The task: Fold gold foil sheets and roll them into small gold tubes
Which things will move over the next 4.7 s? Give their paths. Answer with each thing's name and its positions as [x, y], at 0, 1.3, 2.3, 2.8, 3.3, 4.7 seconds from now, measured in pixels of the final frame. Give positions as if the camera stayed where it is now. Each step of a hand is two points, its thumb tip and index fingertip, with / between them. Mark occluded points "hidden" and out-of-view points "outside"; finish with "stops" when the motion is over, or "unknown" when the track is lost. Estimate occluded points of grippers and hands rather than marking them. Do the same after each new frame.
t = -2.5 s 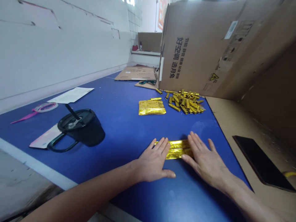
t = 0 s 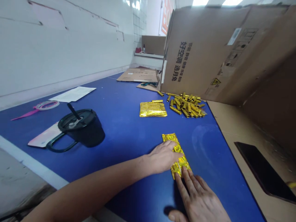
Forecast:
right hand: [168, 215]/[176, 176] [179, 144]/[173, 136] [179, 145]/[174, 136] [187, 181]/[179, 166] [186, 198]/[178, 171] [182, 207]/[176, 171]

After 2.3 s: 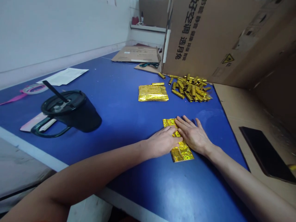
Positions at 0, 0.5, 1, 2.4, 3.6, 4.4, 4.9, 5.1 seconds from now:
left hand: [179, 144]/[181, 141] [179, 144]/[182, 140] [180, 145]/[183, 139] [169, 130]/[176, 124] [177, 126]/[178, 120] [182, 143]/[182, 125] stops
right hand: [180, 129]/[174, 121] [186, 164]/[179, 150] [184, 178]/[178, 155] [181, 186]/[176, 154] [180, 186]/[176, 154] [180, 191]/[177, 155] [188, 171]/[182, 143] [182, 167]/[179, 142]

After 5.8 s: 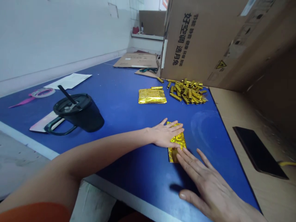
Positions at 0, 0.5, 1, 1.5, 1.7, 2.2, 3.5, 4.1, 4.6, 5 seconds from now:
left hand: [181, 147]/[186, 130] [180, 142]/[185, 128] [181, 139]/[184, 135] [178, 146]/[184, 139] [177, 148]/[181, 142] [177, 148]/[180, 144] [175, 178]/[180, 162] stops
right hand: [183, 193]/[177, 157] [175, 202]/[173, 160] [175, 201]/[173, 160] [175, 204]/[173, 160] [177, 203]/[174, 159] [178, 131]/[170, 126] [173, 146]/[170, 127] [173, 147]/[170, 128] [173, 148]/[170, 123] [175, 135]/[173, 119]

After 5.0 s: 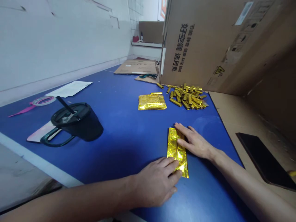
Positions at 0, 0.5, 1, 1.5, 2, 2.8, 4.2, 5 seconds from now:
left hand: [179, 193]/[182, 174] [179, 193]/[183, 173] [186, 194]/[187, 153] outside/[192, 172] outside/[191, 171] outside/[192, 167] outside/[192, 173] [174, 178]/[178, 167]
right hand: [176, 143]/[173, 126] [160, 134]/[160, 121] [161, 131]/[162, 119] [161, 131]/[162, 119] [165, 119]/[171, 106] [159, 127]/[161, 115] [184, 156]/[178, 155] [191, 175]/[182, 160]

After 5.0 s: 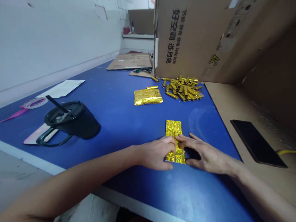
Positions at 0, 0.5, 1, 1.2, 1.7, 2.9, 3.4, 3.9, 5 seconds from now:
folded gold foil sheet: [174, 141] [175, 141] [175, 140] [175, 139] [175, 136] stops
left hand: [172, 165]/[176, 155] [178, 168]/[175, 159] [177, 157]/[176, 157] [181, 161]/[177, 156] [170, 151]/[178, 149] [168, 144]/[177, 142] [170, 142]/[173, 133] [168, 143]/[175, 134] [168, 144]/[172, 139]
right hand: [188, 162]/[179, 149] [187, 166]/[179, 150] [188, 168]/[178, 149] [185, 159]/[180, 155] [184, 150]/[179, 151] [184, 144]/[183, 148] [187, 145]/[185, 142] [188, 146]/[184, 146] [187, 146]/[182, 147]

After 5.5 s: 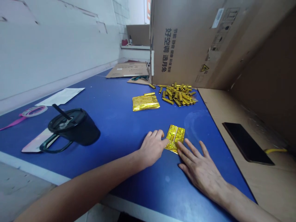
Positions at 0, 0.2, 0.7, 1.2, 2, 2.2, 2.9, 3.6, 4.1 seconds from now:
folded gold foil sheet: [174, 139] [178, 141] [178, 141] [180, 144] [179, 147] [179, 148] [177, 151] [178, 160] [180, 161]
left hand: [165, 144]/[166, 144] [165, 142]/[166, 143] [172, 152]/[169, 144] [171, 154]/[169, 138] [169, 157]/[173, 138] [167, 154]/[173, 137] [170, 157]/[171, 145] [169, 164]/[172, 151] [176, 163]/[173, 150]
right hand: [181, 163]/[175, 151] [174, 176]/[169, 156] [170, 185]/[169, 157] [170, 194]/[169, 161] [172, 163]/[170, 142] [172, 165]/[171, 143] [172, 163]/[172, 143] [170, 171]/[173, 147] [184, 155]/[175, 148]

